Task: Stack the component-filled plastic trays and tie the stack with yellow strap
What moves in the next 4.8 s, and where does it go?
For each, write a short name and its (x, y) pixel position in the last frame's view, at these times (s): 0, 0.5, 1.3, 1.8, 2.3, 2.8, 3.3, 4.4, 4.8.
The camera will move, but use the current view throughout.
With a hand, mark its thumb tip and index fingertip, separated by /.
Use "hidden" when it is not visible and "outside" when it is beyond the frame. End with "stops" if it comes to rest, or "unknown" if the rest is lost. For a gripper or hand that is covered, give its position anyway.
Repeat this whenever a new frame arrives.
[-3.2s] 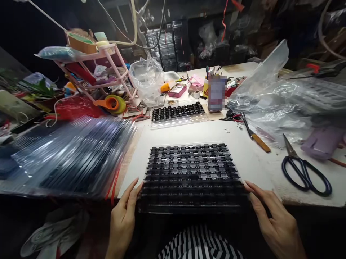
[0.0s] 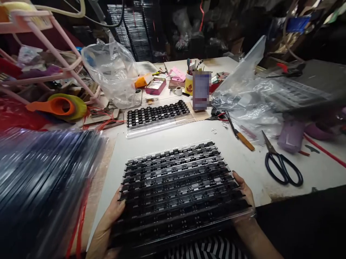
clear ribbed plastic component tray: (177, 193) (178, 190) (181, 185) (174, 185) (174, 185) (174, 181) (177, 177) (173, 174) (179, 174)
left hand: (127, 198)/(127, 178) (120, 205)/(118, 187) (122, 207)/(121, 183) (120, 207)/(117, 188) (123, 204)/(119, 187) (123, 201)/(118, 183) (112, 211)/(110, 189) (117, 207)/(111, 187) (123, 205)/(121, 182)
right hand: (229, 174)/(224, 171) (227, 169)/(219, 167) (229, 177)/(224, 169) (224, 174)/(223, 170) (230, 170)/(219, 167) (228, 171)/(224, 164) (230, 171)/(221, 165) (228, 170)/(219, 163) (233, 173)/(225, 165)

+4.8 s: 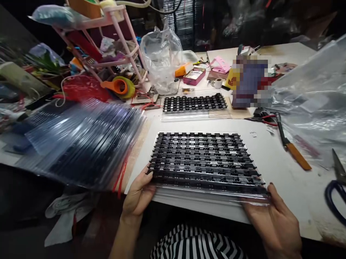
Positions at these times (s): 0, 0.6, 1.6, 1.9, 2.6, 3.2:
clear ribbed plastic component tray: (204, 164) (200, 161) (198, 159) (199, 159) (199, 161) (197, 162)
left hand: (153, 171)/(153, 154) (153, 173)/(153, 156) (142, 170)/(142, 158) (141, 172)/(148, 159) (141, 173)/(148, 165) (138, 173)/(142, 163)
right hand: (268, 183)/(260, 171) (267, 180)/(259, 170) (271, 184)/(258, 168) (272, 184)/(260, 172) (272, 186)/(261, 182) (276, 189)/(251, 188)

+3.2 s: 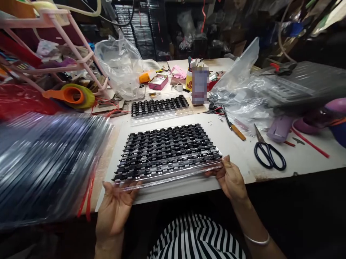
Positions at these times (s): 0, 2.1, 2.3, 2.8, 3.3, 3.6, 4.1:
clear ribbed plastic component tray: (168, 153) (167, 181) (166, 173) (168, 176) (165, 164) (162, 163) (170, 161)
left hand: (109, 183)/(113, 169) (126, 205)/(119, 191) (133, 203)/(124, 189) (146, 172)/(140, 153) (141, 144)/(140, 130) (110, 166)/(109, 158) (119, 157)/(120, 150)
right hand: (224, 156)/(210, 161) (220, 179)/(210, 176) (208, 159)/(204, 151) (192, 223)/(179, 207) (217, 198)/(199, 195) (227, 157)/(221, 151) (208, 145)/(206, 139)

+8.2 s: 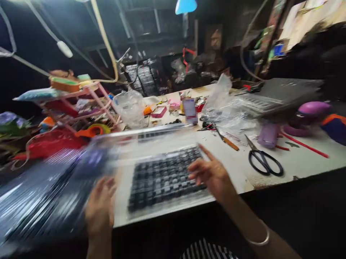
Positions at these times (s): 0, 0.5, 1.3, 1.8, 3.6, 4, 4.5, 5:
clear ribbed plastic component tray: (167, 180) (167, 180) (167, 180) (167, 180) (171, 183) (174, 181) (170, 175) (175, 173)
clear ribbed plastic tray: (149, 147) (175, 174) (174, 176) (174, 177) (171, 186) (178, 186) (175, 180) (173, 181)
left hand: (112, 182)/(109, 176) (126, 187)/(128, 178) (132, 184)/(131, 175) (160, 173)/(155, 160) (130, 172)/(129, 172) (136, 185)/(132, 178) (130, 190)/(134, 180) (131, 191)/(135, 180)
right hand: (202, 161)/(199, 147) (207, 164)/(211, 152) (206, 159)/(206, 151) (200, 161)/(191, 155) (206, 152)/(212, 163) (208, 164)/(209, 156) (203, 161)/(206, 154) (203, 154)/(203, 144)

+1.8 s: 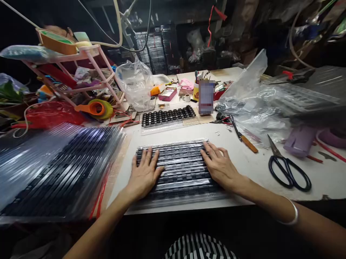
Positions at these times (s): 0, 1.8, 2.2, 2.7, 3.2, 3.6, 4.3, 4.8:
clear ribbed plastic component tray: (177, 175) (176, 184) (179, 178) (175, 172) (182, 171) (201, 129) (195, 136) (165, 105)
clear ribbed plastic tray: (177, 171) (175, 184) (181, 181) (179, 175) (177, 178) (177, 175) stops
left hand: (162, 165)/(158, 151) (130, 162)/(128, 161) (136, 175)/(132, 166) (129, 181)/(134, 169) (130, 182)/(135, 170) (119, 180)/(125, 169) (102, 154)/(130, 149) (105, 148)/(114, 143)
right hand: (210, 160)/(200, 150) (222, 153)/(226, 166) (218, 164)/(220, 155) (214, 161)/(217, 153) (220, 156)/(219, 142) (238, 148)/(232, 137) (257, 139)/(253, 126) (253, 132)/(240, 118)

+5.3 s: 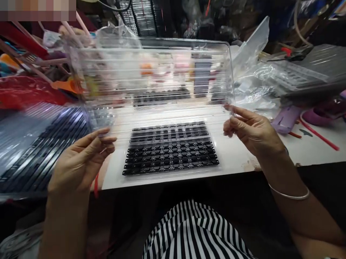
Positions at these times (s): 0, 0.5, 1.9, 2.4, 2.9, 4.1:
clear ribbed plastic component tray: (157, 90) (170, 148) (171, 153) (207, 153) (164, 152) (170, 159)
clear ribbed plastic tray: (170, 151) (170, 151) (171, 157) (205, 154) (163, 149) (170, 155)
left hand: (102, 139)/(106, 130) (116, 167)/(119, 160) (121, 170)/(128, 157) unknown
right hand: (230, 120)/(224, 106) (216, 156)/(215, 142) (215, 150)/(206, 140) (225, 171)/(219, 160) (204, 125)/(206, 133) (182, 124)/(186, 125)

